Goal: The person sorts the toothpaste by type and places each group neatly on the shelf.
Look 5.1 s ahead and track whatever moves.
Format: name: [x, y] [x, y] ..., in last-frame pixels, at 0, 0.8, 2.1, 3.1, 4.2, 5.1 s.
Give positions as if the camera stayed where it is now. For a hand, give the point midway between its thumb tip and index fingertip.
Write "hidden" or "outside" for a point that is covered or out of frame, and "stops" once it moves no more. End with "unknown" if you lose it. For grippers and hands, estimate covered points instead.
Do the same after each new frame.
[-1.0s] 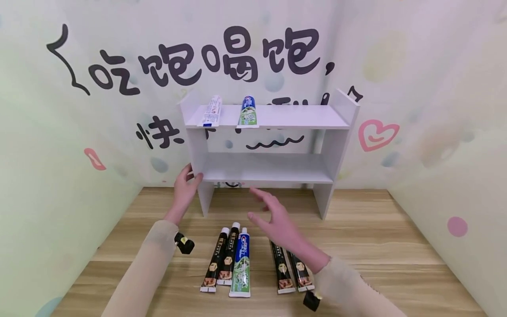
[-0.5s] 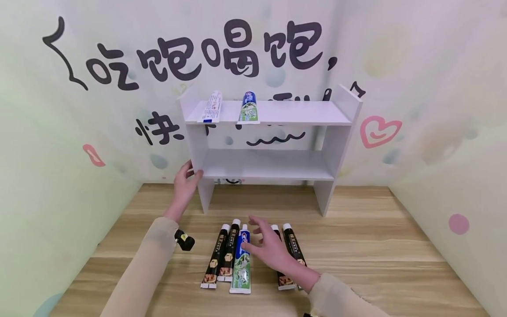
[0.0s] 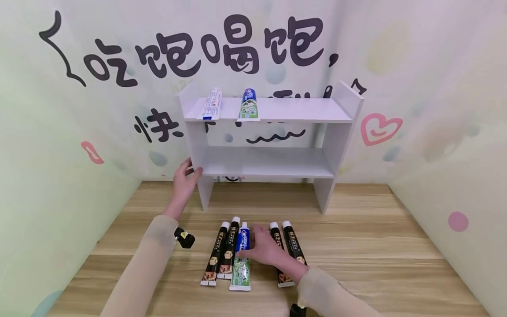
blue and green toothpaste tube: [242, 258] [253, 264] [269, 216] [300, 129] [295, 100] [285, 107]
right hand: [242, 238] [245, 245] [259, 196] [294, 108] [294, 84] [283, 98]

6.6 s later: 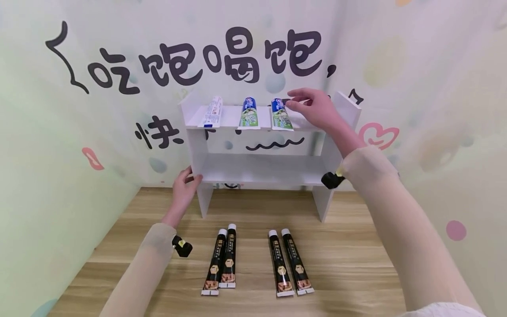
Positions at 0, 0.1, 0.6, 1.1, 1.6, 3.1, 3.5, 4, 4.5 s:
black toothpaste tube: [295, 262] [295, 262] [295, 262] [295, 262] [295, 262] [293, 262] [291, 241] [275, 209] [256, 188]
right hand: [286, 100] [289, 100] [299, 141] [293, 197] [293, 225] [283, 245] [282, 224] [267, 193] [250, 172]

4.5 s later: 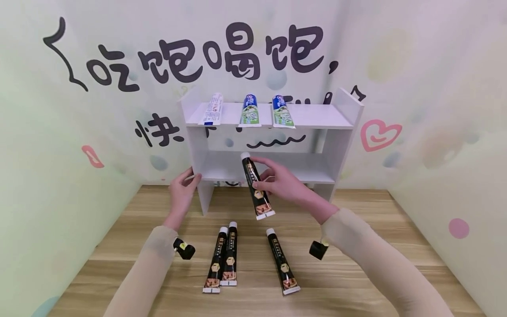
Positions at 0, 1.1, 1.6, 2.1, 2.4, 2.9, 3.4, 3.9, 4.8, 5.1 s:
black toothpaste tube: [257, 187] [223, 162] [219, 165] stops
right hand: [251, 170] [226, 152] [219, 158] [217, 160] [217, 159] [219, 158] [224, 156] [248, 176] [270, 227] [273, 237]

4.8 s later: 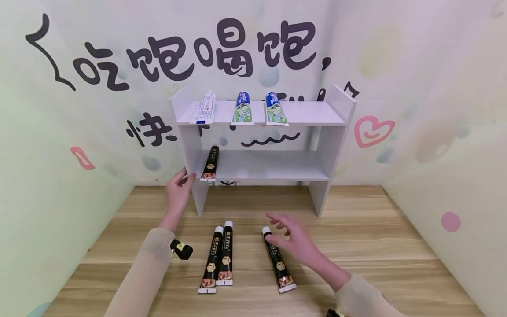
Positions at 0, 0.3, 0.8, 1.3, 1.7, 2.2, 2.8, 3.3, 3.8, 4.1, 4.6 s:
black toothpaste tube: [277, 260] [277, 260] [277, 260] [275, 260] [273, 262] [272, 260] [264, 231] [256, 189] [242, 160] [237, 153] [234, 162]
right hand: [265, 225] [268, 235] [269, 244] [266, 249] [263, 252] [261, 249] [260, 219] [254, 180] [240, 152] [236, 147] [232, 152]

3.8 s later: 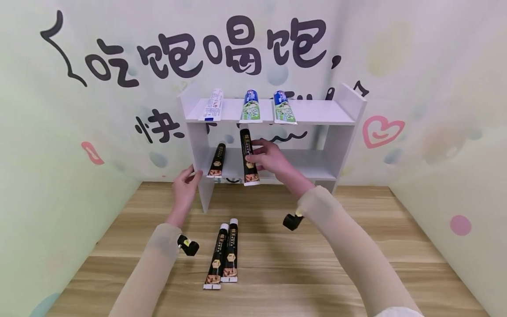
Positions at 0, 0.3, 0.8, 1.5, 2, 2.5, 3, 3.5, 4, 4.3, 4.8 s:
black toothpaste tube: [249, 158] [244, 151] [240, 160] stops
right hand: [247, 150] [243, 145] [239, 150] [235, 156] [236, 158] [237, 157] [238, 155] [246, 164] [240, 205] [233, 222] [228, 236]

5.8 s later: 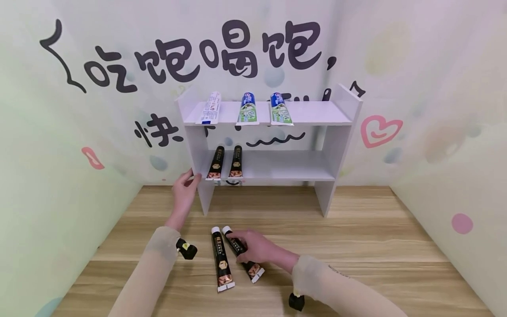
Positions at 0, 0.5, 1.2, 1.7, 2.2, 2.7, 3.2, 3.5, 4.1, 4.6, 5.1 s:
black toothpaste tube: [242, 254] [248, 249] [255, 210] [263, 178] [261, 160] [260, 157] [260, 157] [261, 159] stops
right hand: [231, 247] [237, 237] [250, 199] [261, 167] [261, 150] [261, 149] [262, 148] [262, 151] [261, 153] stops

